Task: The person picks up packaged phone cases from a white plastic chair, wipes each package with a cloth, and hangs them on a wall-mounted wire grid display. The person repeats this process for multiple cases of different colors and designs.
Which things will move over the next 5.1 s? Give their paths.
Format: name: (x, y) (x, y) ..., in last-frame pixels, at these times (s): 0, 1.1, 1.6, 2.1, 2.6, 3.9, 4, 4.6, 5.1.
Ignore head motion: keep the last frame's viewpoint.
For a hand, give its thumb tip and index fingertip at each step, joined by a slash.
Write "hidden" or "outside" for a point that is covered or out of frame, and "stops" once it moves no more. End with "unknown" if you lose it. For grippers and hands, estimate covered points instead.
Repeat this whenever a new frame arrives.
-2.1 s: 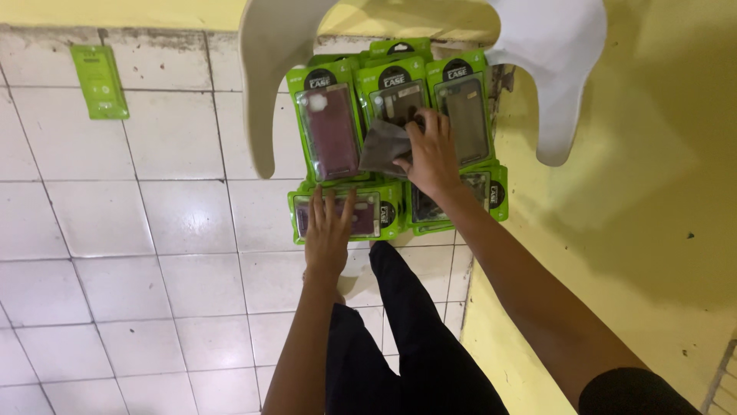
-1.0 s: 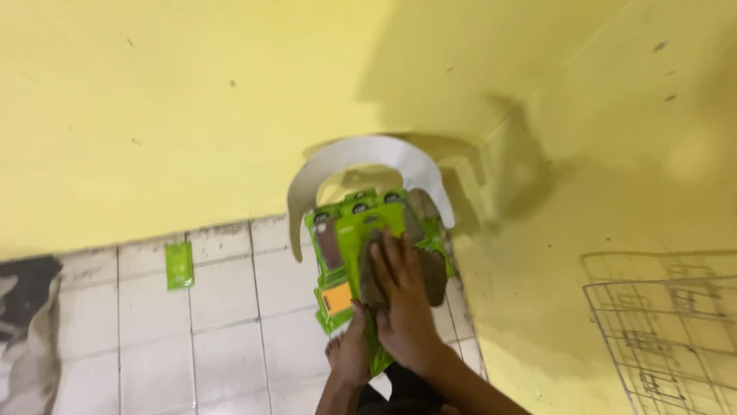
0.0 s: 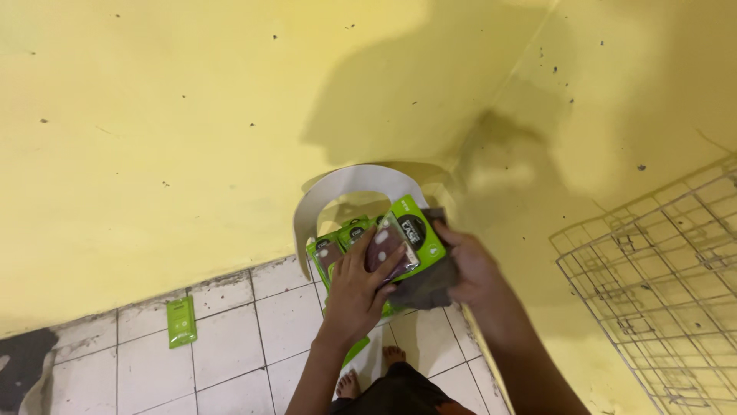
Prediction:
maroon ribbed phone case in green package: (388, 254) (350, 282) (270, 257) (333, 282) (338, 276) (164, 385) (137, 384) outside hidden
dark gray wiping cloth: (431, 274) (358, 262) (399, 288) (376, 269) (371, 275) (403, 251) stops
left hand: (391, 288)/(399, 250) (315, 257)/(344, 239) (230, 256)/(254, 237) (307, 279)/(323, 280) (312, 274)/(330, 279) outside/(154, 406) outside/(126, 408) outside unknown
right hand: (435, 223)/(411, 229) (346, 293)/(322, 248) (394, 286)/(398, 270) (385, 259)/(386, 253) (388, 266)/(392, 257) (189, 345)/(186, 355) (167, 341)/(162, 350) outside unknown

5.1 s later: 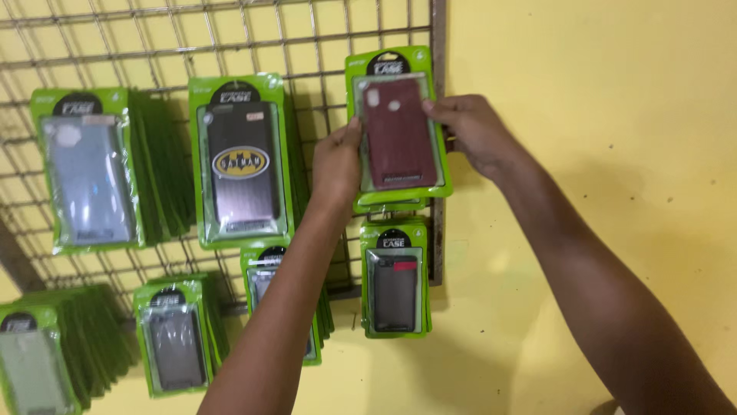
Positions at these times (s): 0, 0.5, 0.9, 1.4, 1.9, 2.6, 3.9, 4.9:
maroon ribbed phone case in green package: (396, 127) (402, 138) (388, 175) hidden hidden hidden hidden hidden
left hand: (356, 119)/(371, 129) (384, 204)/(377, 210) (409, 380)/(412, 376) outside outside outside outside outside
right hand: (427, 105)/(417, 119) (443, 180)/(446, 206) (496, 405)/outside outside outside outside outside outside

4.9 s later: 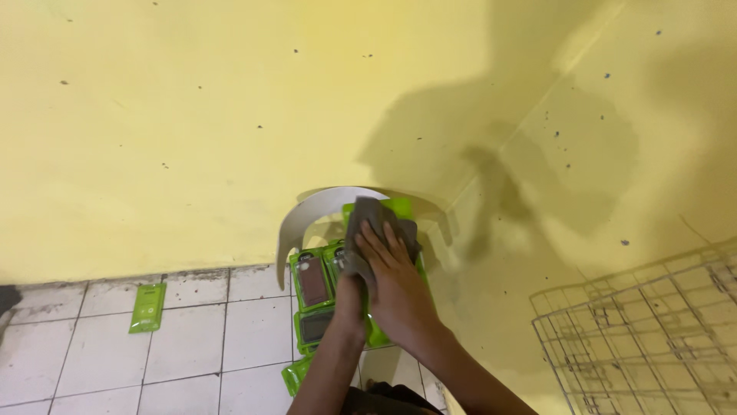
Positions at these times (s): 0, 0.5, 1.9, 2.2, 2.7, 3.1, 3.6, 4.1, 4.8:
orange phone case in green package: (383, 267) (357, 240) (366, 286) (324, 270) (316, 316) (322, 342) (285, 352) (157, 385) (21, 253)
dark gray wiping cloth: (375, 237) (407, 294) (366, 232) (351, 300) (385, 287) (368, 270) (368, 280) stops
left hand: (346, 249)/(369, 233) (337, 230)/(347, 221) (342, 259)/(369, 254) (298, 251)/(325, 240) (301, 288)/(316, 286) (303, 311)/(320, 312) (247, 337)/(277, 328) (87, 381)/(128, 368) outside
right hand: (366, 283)/(354, 241) (395, 275)/(389, 261) (370, 269)/(361, 229) (355, 341)/(341, 302) (385, 285)/(388, 277) (362, 290)/(366, 270) (329, 310)/(331, 295) (152, 338)/(157, 351) (53, 227)/(40, 221)

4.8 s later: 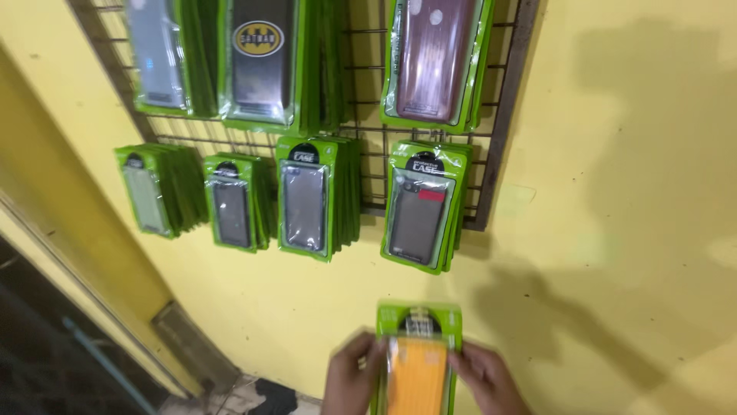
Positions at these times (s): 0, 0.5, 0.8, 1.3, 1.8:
orange phone case in green package: (417, 371) (498, 85) (524, 24) (531, 2) (426, 97)
left hand: (383, 345)/(382, 351) outside/(438, 44) outside (481, 31)/(463, 52) (447, 299)/(440, 303)
right hand: (453, 359)/(439, 350) (560, 11)/(541, 45) outside (579, 32)/(593, 69) (570, 337)/(548, 362)

